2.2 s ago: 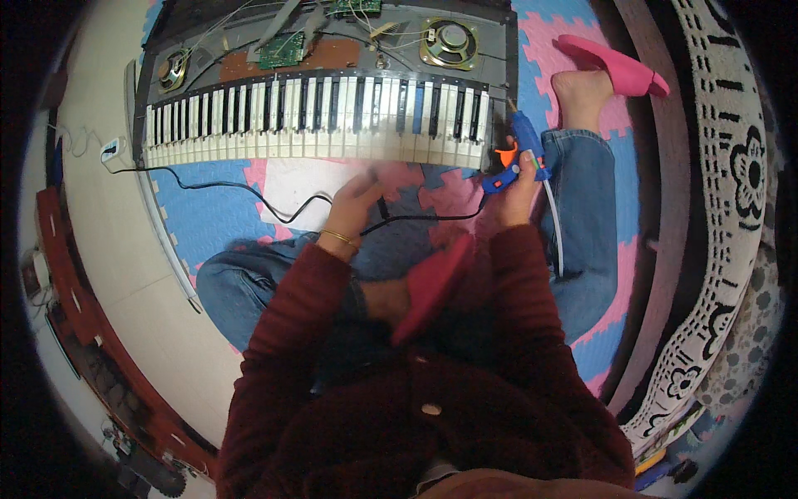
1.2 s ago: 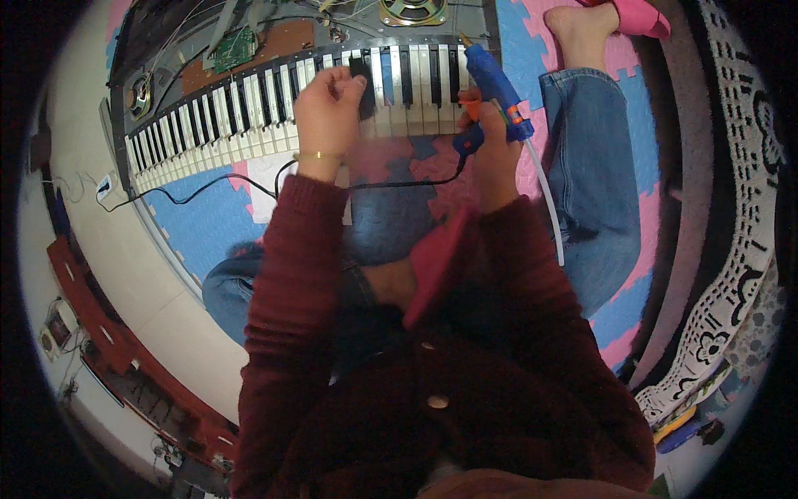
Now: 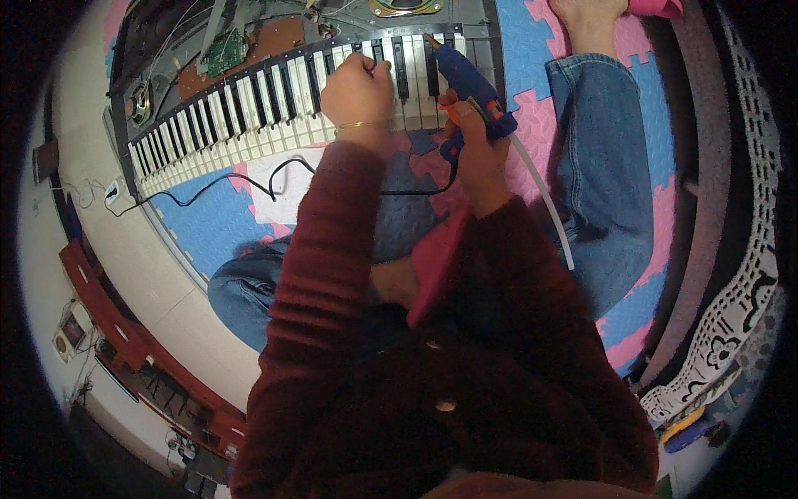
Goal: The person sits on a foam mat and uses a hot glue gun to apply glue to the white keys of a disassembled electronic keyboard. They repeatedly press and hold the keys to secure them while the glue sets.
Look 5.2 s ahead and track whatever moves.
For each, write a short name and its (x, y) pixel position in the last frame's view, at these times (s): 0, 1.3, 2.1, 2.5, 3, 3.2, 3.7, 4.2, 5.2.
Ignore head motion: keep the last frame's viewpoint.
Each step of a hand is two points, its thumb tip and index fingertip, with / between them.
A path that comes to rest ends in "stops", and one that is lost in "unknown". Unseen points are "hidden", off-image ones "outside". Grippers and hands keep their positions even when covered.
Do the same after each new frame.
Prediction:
blue hot glue gun: (471, 87) (468, 82) (449, 76) (438, 72) (433, 68) (430, 68) (430, 65) (430, 66) (452, 64)
left hand: (387, 65)/(370, 73) (384, 112)/(384, 94) (391, 113)/(393, 101) (391, 110)/(393, 102) (392, 110)/(394, 100) (392, 110)/(394, 100) (394, 111)/(393, 102) (388, 113)/(390, 104) (395, 110)/(399, 94)
right hand: (457, 102)/(445, 95) (453, 101)/(441, 97) (434, 96)/(430, 90) (423, 89)/(422, 88) (416, 89)/(426, 87) (414, 86)/(425, 87) (413, 83)/(425, 85) (413, 82)/(421, 85) (433, 81)/(434, 78)

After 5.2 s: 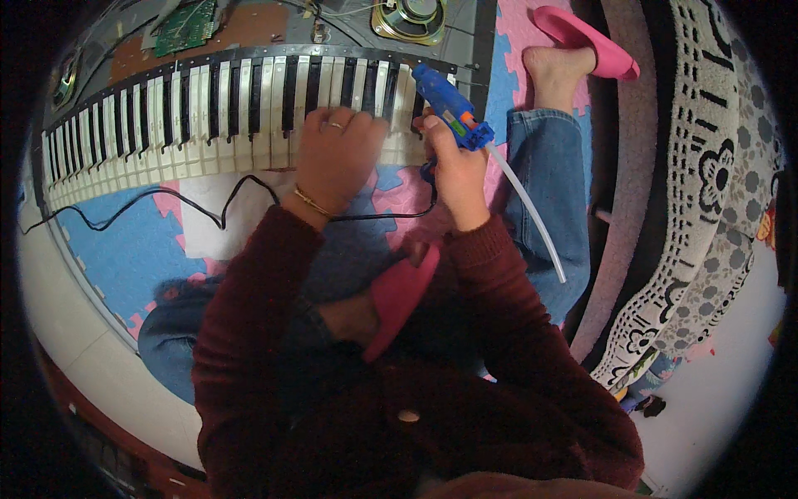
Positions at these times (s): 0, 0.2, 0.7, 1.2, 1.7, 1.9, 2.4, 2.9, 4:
blue hot glue gun: (449, 106) (449, 105) (449, 104) (449, 105) (446, 104) (446, 105) (441, 105) (440, 106) (426, 95)
right hand: (427, 119)/(423, 114) (429, 119)/(423, 114) (429, 119)/(424, 113) (428, 119)/(423, 115) (425, 119)/(422, 114) (425, 120)/(421, 115) (422, 122)/(418, 116) (420, 123)/(417, 117) (409, 110)/(404, 117)

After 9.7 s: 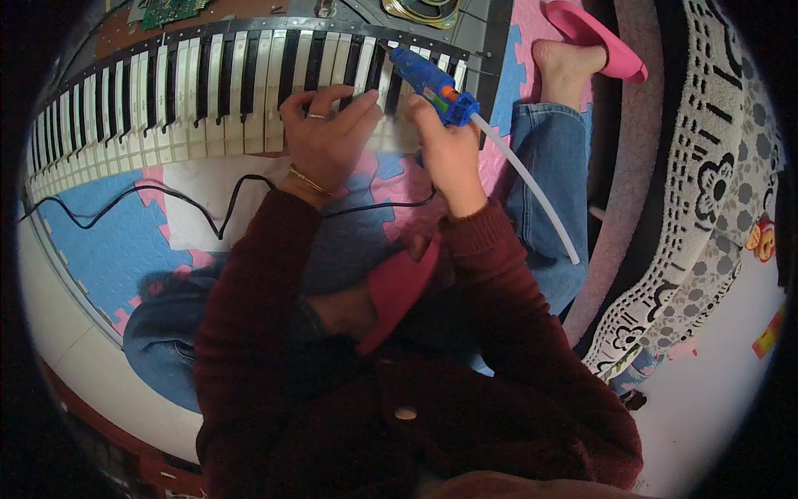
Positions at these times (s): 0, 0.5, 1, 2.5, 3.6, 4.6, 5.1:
blue hot glue gun: (431, 84) (429, 79) (431, 85) (432, 86) (458, 87) (461, 100) (447, 184)
right hand: (411, 99)/(409, 108) (409, 95)/(408, 105) (409, 95)/(408, 106) (410, 97)/(408, 106) (462, 91)/(429, 103) (501, 95)/(443, 117) (480, 175)/(432, 180)

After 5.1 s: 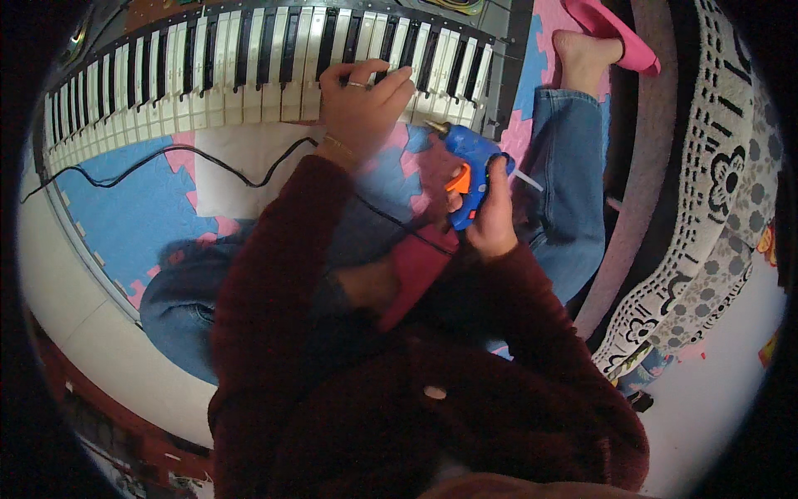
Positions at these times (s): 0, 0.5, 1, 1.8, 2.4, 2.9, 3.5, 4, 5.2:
blue hot glue gun: (474, 160) (409, 151) (256, 126) (250, 131) (256, 139) (235, 143) (267, 117) (273, 113) (264, 117)
left hand: (392, 97)/(407, 87) (397, 102)/(410, 89) (396, 106)/(410, 84) (397, 90)/(400, 74) (414, 106)/(418, 83) (409, 111)/(414, 83) (433, 113)/(425, 75) (434, 110)/(421, 68) (391, 95)/(396, 83)
right hand: (505, 151)/(460, 156) (423, 163)/(389, 162) (249, 155)/(296, 156) (252, 145)/(292, 144) (267, 154)/(291, 122) (273, 157)/(275, 120) (311, 127)/(306, 99) (313, 118)/(304, 89) (406, 171)/(419, 167)

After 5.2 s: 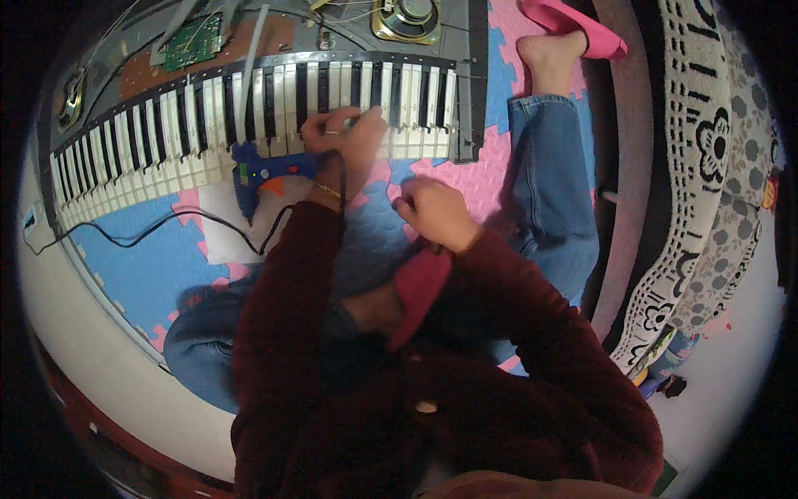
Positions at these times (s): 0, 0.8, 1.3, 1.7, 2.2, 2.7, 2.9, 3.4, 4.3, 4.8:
left hand: (372, 133)/(374, 122) (384, 156)/(369, 128) (371, 140)/(376, 126) (371, 138)/(378, 121) (380, 136)/(388, 123) stops
right hand: (396, 202)/(408, 197) (404, 230)/(397, 203) (403, 232)/(397, 201) (403, 233)/(400, 197) (409, 231)/(406, 193) stops

